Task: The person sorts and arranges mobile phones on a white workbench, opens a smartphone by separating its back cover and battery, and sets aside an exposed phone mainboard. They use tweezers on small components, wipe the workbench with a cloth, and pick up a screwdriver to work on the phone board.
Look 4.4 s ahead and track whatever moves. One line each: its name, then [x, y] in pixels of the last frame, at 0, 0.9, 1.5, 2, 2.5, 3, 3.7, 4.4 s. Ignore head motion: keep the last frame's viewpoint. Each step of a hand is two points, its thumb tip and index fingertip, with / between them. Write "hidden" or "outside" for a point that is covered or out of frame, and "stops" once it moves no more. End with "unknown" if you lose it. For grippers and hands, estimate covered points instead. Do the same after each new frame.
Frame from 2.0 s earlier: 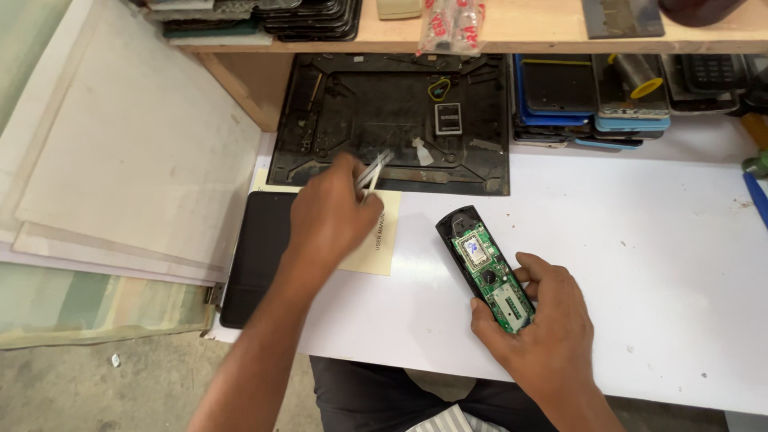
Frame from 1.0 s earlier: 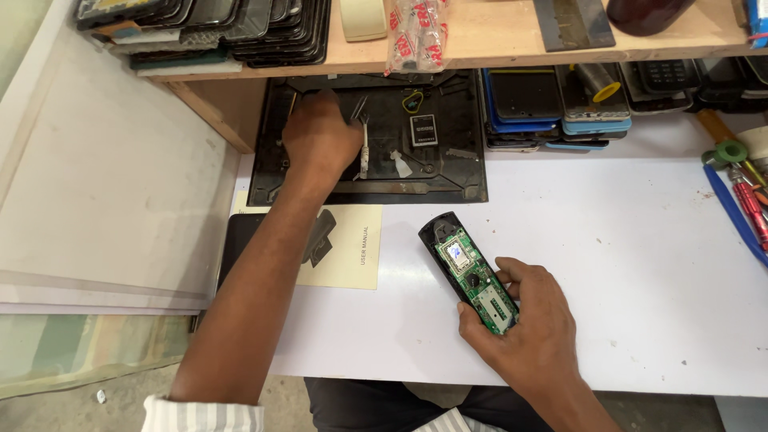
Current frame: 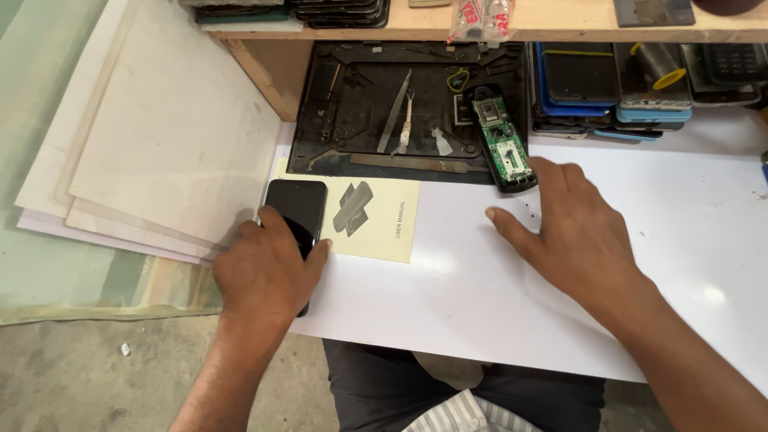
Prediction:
black smartphone: [292, 240] [339, 146] [341, 99] stops
cream user manual booklet: [348, 216] [348, 216] [348, 216] [348, 216] [336, 209] [341, 202] [376, 337] [422, 282]
left hand: [324, 248]/[264, 230] [358, 156]/[293, 110] [381, 151]/[353, 130] [393, 291]/[377, 260] [390, 243]/[405, 219] [365, 207]/[376, 188] [344, 366]/[329, 375] [408, 339]/[382, 308]
right hand: [497, 216]/[539, 162] [496, 227]/[534, 181] [499, 227]/[532, 190] [490, 228]/[514, 191] [446, 178]/[427, 150] [446, 176]/[431, 145] [447, 251]/[444, 242] [483, 257]/[477, 255]

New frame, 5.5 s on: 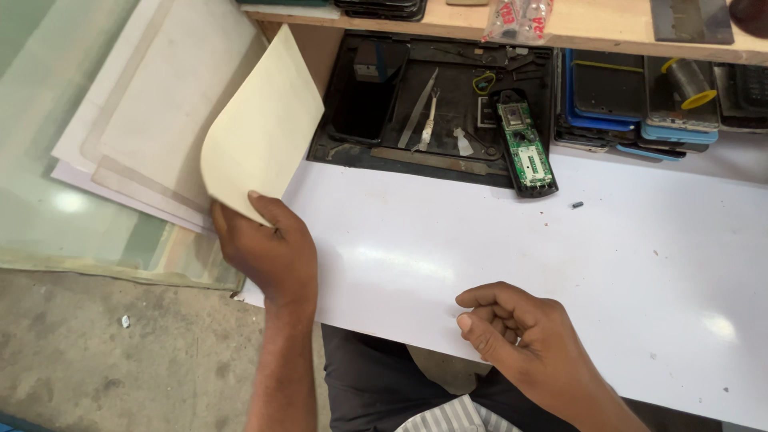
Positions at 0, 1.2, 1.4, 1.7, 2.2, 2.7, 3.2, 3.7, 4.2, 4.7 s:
cream user manual booklet: [262, 126] [264, 128] [272, 127] [267, 154] [390, 286] [412, 261] [257, 126] [266, 126] [260, 132] [267, 121]
left hand: [259, 193]/[248, 180] [274, 178]/[277, 171] [277, 181]/[278, 177] [280, 211]/[303, 219] [369, 316]/[362, 281] [350, 298]/[349, 285] [257, 185]/[234, 164] [268, 179]/[248, 154] [242, 179]/[221, 143] [254, 175]/[229, 130]
right hand: [463, 320]/[460, 308] [468, 323]/[466, 311] [469, 323]/[468, 314] [466, 326]/[464, 316] [479, 267]/[442, 268] [477, 259]/[470, 252] [460, 297]/[446, 297] [465, 309]/[450, 311] [471, 310]/[457, 313] [469, 288]/[455, 280]

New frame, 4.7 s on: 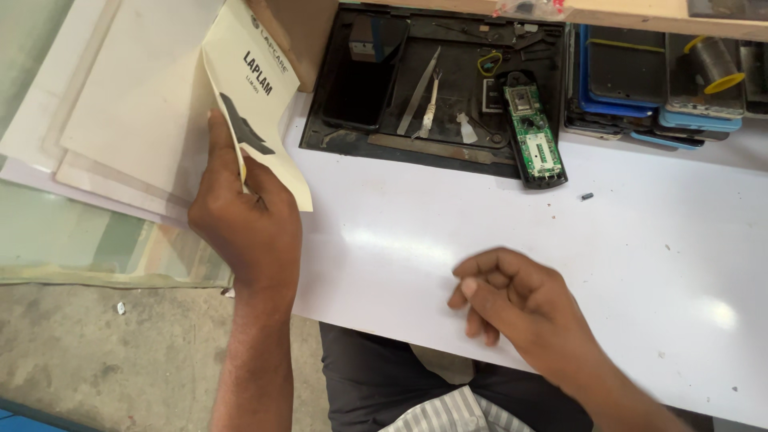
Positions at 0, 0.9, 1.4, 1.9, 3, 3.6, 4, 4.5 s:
cream user manual booklet: [254, 102] [265, 79] [278, 82] [266, 75] [274, 75] stops
left hand: [242, 161]/[213, 113] [282, 139]/[248, 90] [307, 120]/[273, 98] [278, 174]/[260, 123] [295, 189]/[261, 145] [359, 219]/[346, 186] [422, 247]/[410, 210] [603, 356]/[600, 297]
right hand: [471, 280]/[456, 271] [273, 71]/[275, 44] [302, 121]/[305, 106] [281, 140]/[298, 116] [283, 135]/[306, 119] [464, 272]/[479, 232] outside outside

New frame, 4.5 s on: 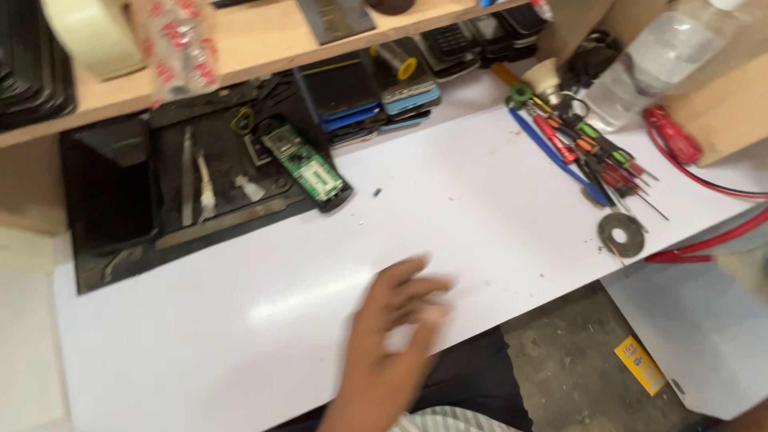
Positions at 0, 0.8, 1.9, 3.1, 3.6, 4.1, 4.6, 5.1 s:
grey, blue and red cloth: [746, 266] [451, 298] [450, 167] [247, 299] [182, 383] [77, 354] [49, 333] outside
left hand: [438, 313]/[420, 264] [461, 341]/[450, 348] [373, 196]/[374, 195] [153, 382]/[145, 365] [101, 350]/[100, 337] [106, 364]/[83, 316] [126, 338]/[115, 335] outside
right hand: [725, 257]/[740, 229] [505, 324]/[478, 275] [453, 191]/[440, 154] [296, 332]/[275, 261] [212, 359]/[150, 364] [144, 335]/[89, 295] [159, 318]/[115, 310] [218, 430]/outside

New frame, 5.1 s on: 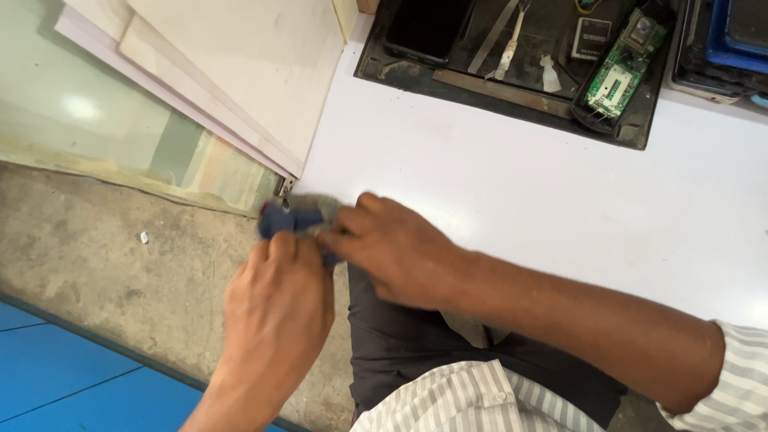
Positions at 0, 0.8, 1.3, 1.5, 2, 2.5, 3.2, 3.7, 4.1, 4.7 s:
grey, blue and red cloth: [310, 222] [399, 185] [484, 298] [520, 253] [551, 239] [592, 276] [738, 163] [751, 246] [746, 248] [738, 250]
left hand: [318, 269]/[309, 265] [397, 217]/[381, 214] [482, 341]/[468, 328] [495, 289]/[486, 279] [522, 248]/[518, 230] [558, 300]/[554, 285] [688, 173]/[679, 146] [669, 216]/[664, 202] [660, 225]/[659, 198] [641, 244]/[657, 216]
right hand: [377, 264]/[329, 237] [435, 203]/[407, 179] [543, 334]/[511, 301] [574, 286]/[541, 250] [598, 260]/[571, 224] [638, 313]/[608, 272] outside outside outside outside

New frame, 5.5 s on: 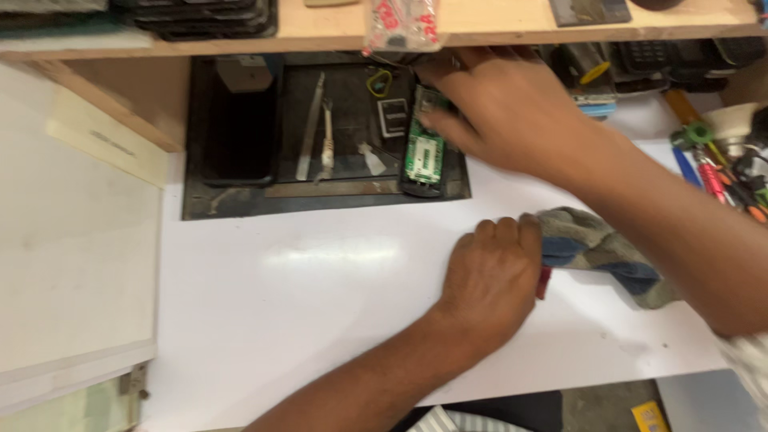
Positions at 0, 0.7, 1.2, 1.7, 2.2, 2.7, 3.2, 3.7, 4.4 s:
grey, blue and red cloth: [594, 250] [600, 153] [627, 228] [671, 430] [527, 153] [551, 184] [566, 280] [623, 415] [377, 339]
dark metal disc with centre hole: [402, 58] [382, 46] [382, 46] [382, 46] [382, 46] [382, 46] [382, 46] [382, 46] hidden
left hand: [516, 266]/[521, 229] [555, 166]/[560, 153] [585, 250]/[586, 239] outside [480, 156]/[483, 148] [493, 190]/[502, 181] [525, 307]/[529, 292] outside/[585, 425] [340, 357]/[344, 339]
right hand: [439, 126]/[439, 85] [627, 152]/[623, 127] [658, 243]/[649, 216] outside/[689, 411] [559, 154]/[556, 130] [570, 190]/[563, 158] [569, 303]/[564, 250] [632, 428]/[613, 377] [396, 353]/[390, 306]

